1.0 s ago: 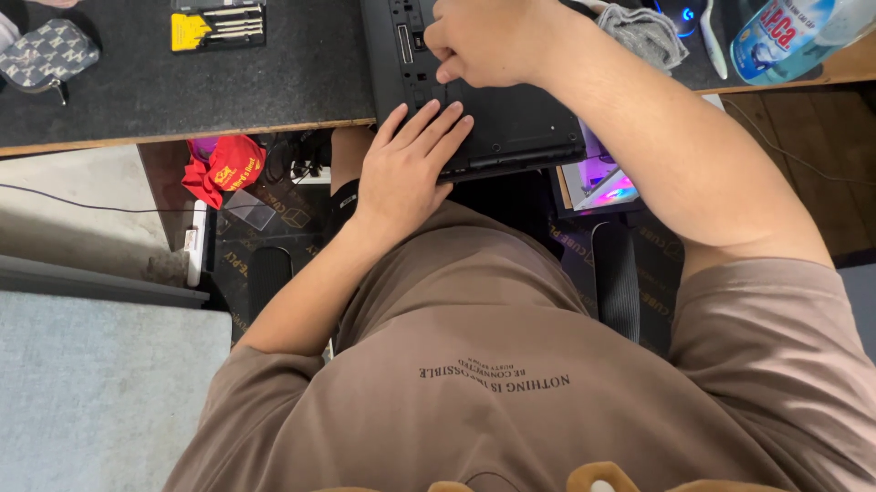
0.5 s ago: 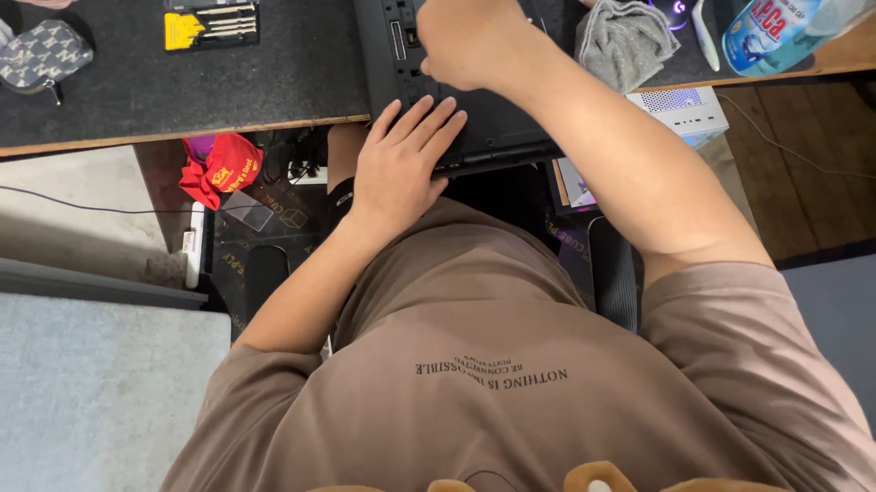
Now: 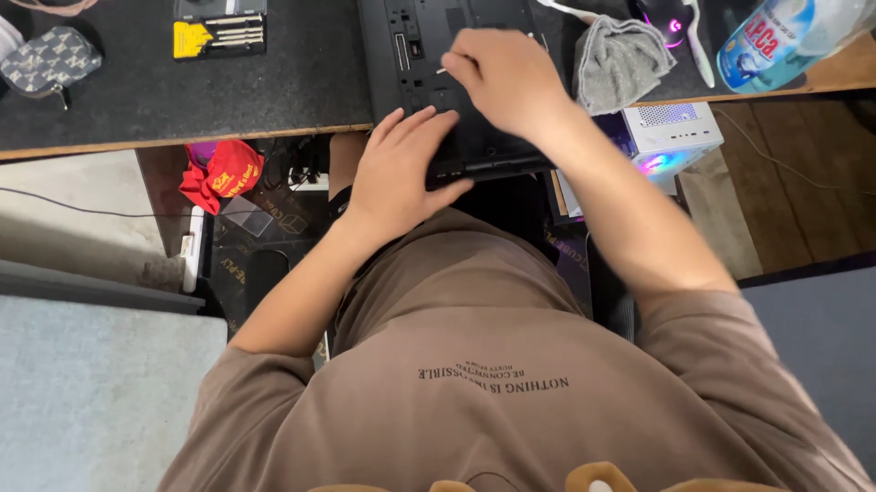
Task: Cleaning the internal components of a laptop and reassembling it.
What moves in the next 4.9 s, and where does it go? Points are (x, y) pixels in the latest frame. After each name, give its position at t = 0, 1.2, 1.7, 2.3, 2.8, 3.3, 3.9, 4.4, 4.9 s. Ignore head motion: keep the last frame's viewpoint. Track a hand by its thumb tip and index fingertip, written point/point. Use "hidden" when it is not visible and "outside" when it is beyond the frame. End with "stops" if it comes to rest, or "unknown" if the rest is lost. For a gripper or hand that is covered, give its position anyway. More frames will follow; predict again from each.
screwdriver set case with yellow label and clear lid: (219, 29) (219, 29) (219, 29) (235, 33) (239, 29) (250, 42) stops
left hand: (457, 179)/(452, 115) (163, 31)/(161, 23) unknown
right hand: (453, 63)/(461, 69) (458, 104)/(456, 96) (453, 109)/(455, 109) (457, 109)/(458, 108) (456, 111)/(458, 111) (456, 113)/(457, 114) (458, 116)/(459, 115) (556, 115)/(568, 93) (600, 84)/(639, 54)

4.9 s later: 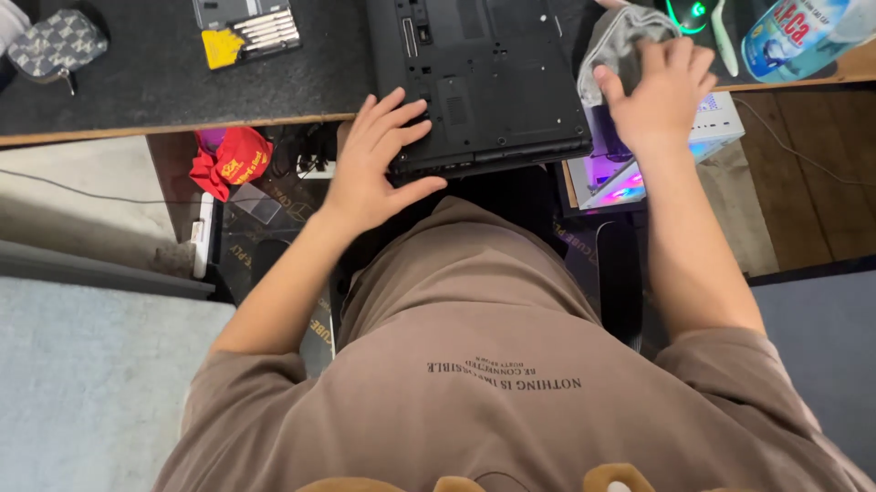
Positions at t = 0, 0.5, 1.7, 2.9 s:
gray cleaning cloth: (626, 48) (429, 61) (477, 106) outside
left hand: (442, 182)/(429, 128) (453, 119)/(438, 47) (463, 188)/(451, 100) outside
right hand: (604, 70)/(645, 38) (423, 193)/(421, 154) (510, 160)/(526, 82) outside

